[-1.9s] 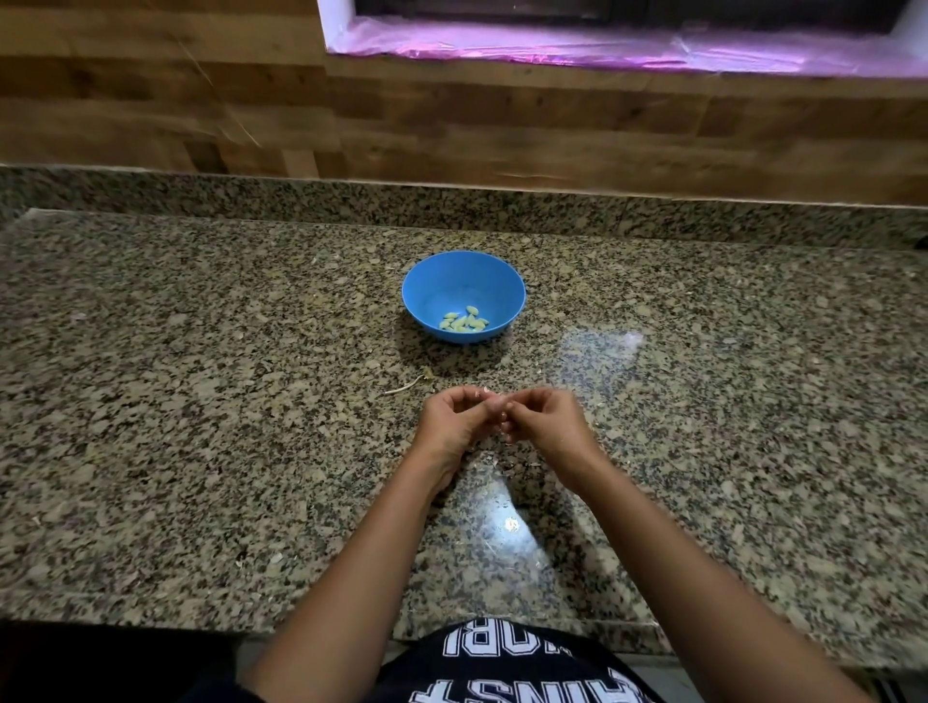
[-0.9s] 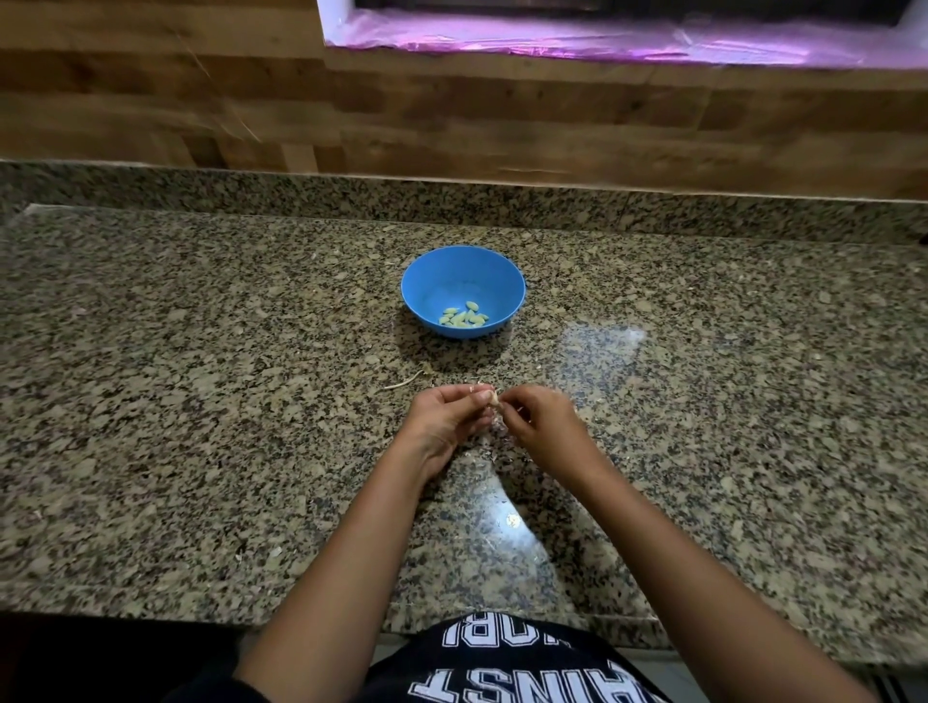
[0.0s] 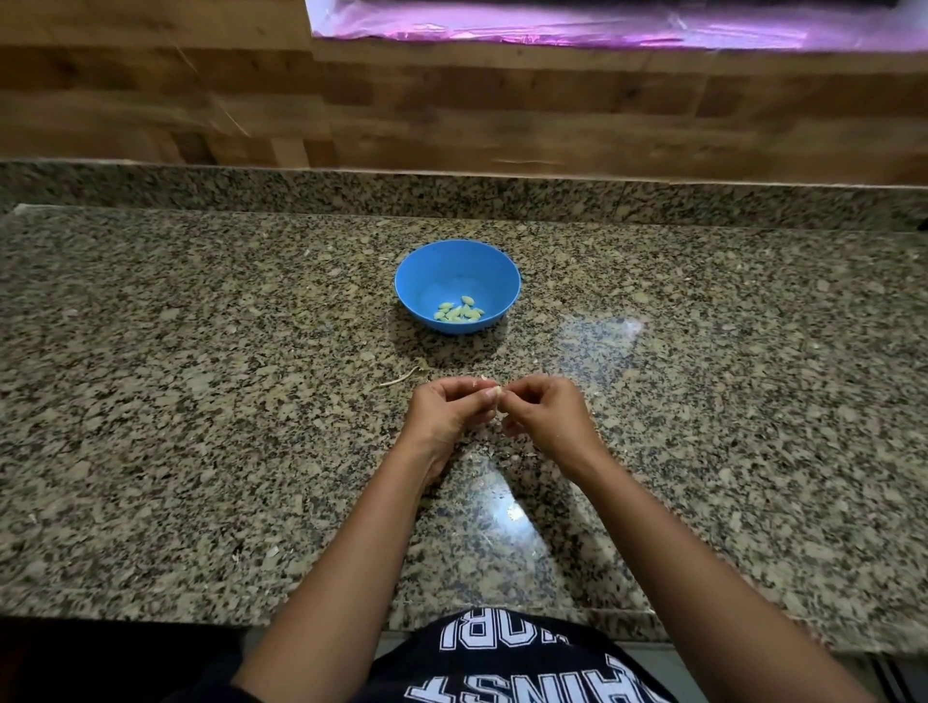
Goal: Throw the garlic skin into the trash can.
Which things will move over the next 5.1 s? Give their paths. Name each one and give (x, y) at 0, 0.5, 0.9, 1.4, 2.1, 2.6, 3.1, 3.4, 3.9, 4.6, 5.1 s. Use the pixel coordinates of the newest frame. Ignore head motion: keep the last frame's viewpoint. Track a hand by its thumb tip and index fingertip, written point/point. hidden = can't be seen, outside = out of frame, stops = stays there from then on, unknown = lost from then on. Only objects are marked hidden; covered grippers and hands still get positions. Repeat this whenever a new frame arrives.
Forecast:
garlic clove: (499, 391) (505, 393) (509, 385) (506, 385) (514, 389) (514, 387) (556, 361) (576, 347) (563, 346) stops
garlic skins with dry stem: (400, 378) (400, 378) (400, 378) (400, 378) (400, 378) (400, 378) (400, 378) (400, 378) (400, 378) (393, 380) (424, 413)
left hand: (498, 395)/(496, 387) (502, 401)/(502, 380) (484, 391)/(491, 382) (506, 388)/(504, 389) (494, 377)/(494, 381) (513, 390)/(509, 381) (512, 372)/(516, 364) (514, 358)/(516, 349) (472, 374)/(470, 365) (372, 353)/(382, 356) (415, 375)/(447, 384)
right hand: (497, 392)/(495, 401) (504, 392)/(493, 405) (518, 386)/(509, 391) (508, 387)/(507, 391) (519, 392)/(512, 382) (533, 404)/(514, 385) (555, 362)/(557, 356) (579, 345)/(577, 341) (495, 390)/(538, 353) (391, 398)/(403, 354) (428, 404)/(422, 383)

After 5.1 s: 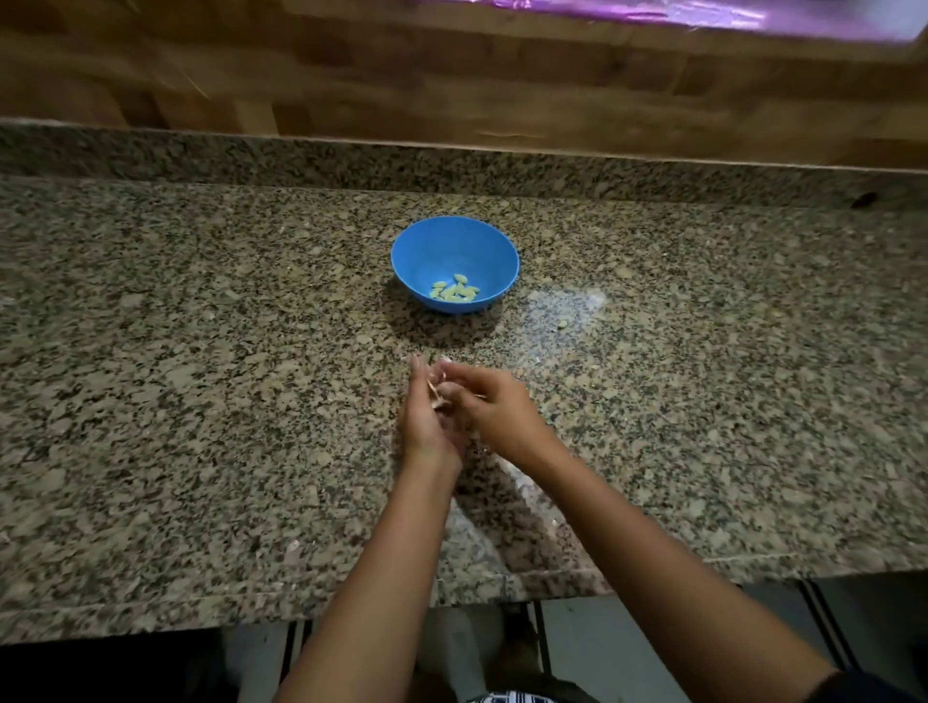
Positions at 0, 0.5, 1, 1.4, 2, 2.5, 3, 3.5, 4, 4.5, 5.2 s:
garlic skins with dry stem: (436, 394) (403, 409) (435, 463) (463, 435) (431, 464) (484, 480) (469, 443) (402, 465) (448, 595) (492, 595) (457, 632)
left hand: (424, 356)/(455, 364) (382, 398)/(398, 376) (410, 460)/(424, 433) (451, 434)/(475, 408) (410, 454)/(423, 435) (466, 471)/(478, 452) (455, 434)/(463, 414) (384, 463)/(382, 439) (415, 601)/(427, 573) (465, 595)/(483, 561) (423, 633)/(442, 607)
right hand: (444, 385)/(434, 365) (457, 413)/(474, 340) (505, 459)/(482, 446) (500, 452)/(468, 436) (457, 451)/(431, 413) (537, 442)/(519, 440) (561, 433)/(564, 353) (502, 471)/(464, 429) (532, 552)/(489, 555) (554, 589)/(516, 606) (512, 563)/(487, 565)

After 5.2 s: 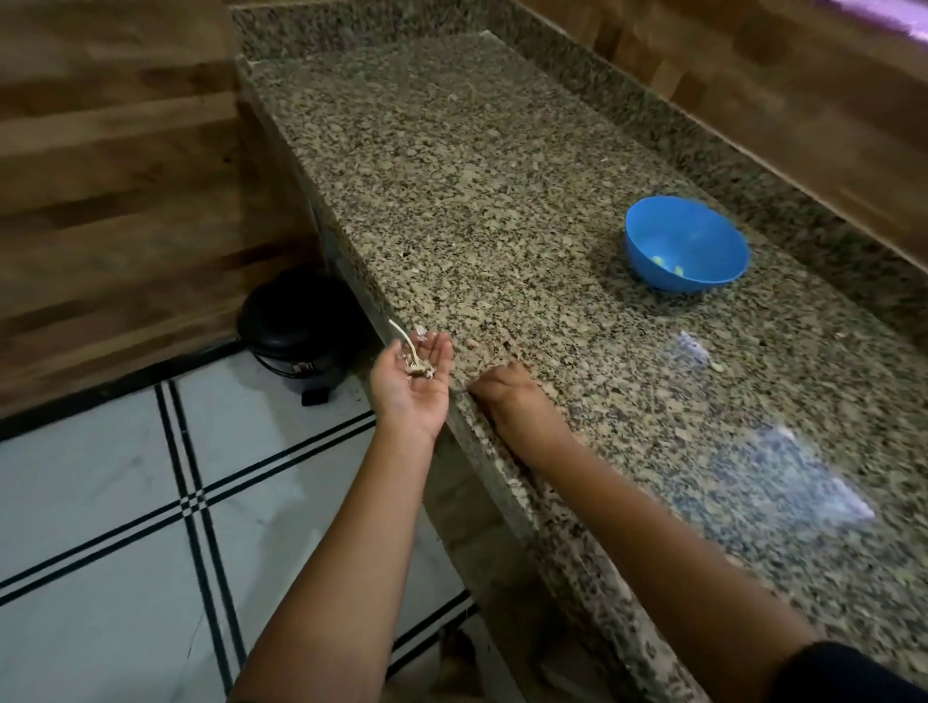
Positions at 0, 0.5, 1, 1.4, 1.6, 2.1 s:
garlic skins with dry stem: (416, 357) (292, 305) (226, 259) (238, 283) (251, 301) hidden
left hand: (406, 341)/(425, 337) (290, 293)/(299, 282) (227, 247)/(237, 249) (233, 274)/(243, 284) (246, 297)/(257, 304) (241, 283)/(266, 284)
right hand: (478, 397)/(467, 383) (300, 279)/(292, 279) (242, 234)/(234, 227) (255, 257)/(255, 260) (254, 260)/(250, 260) (255, 287)/(260, 289)

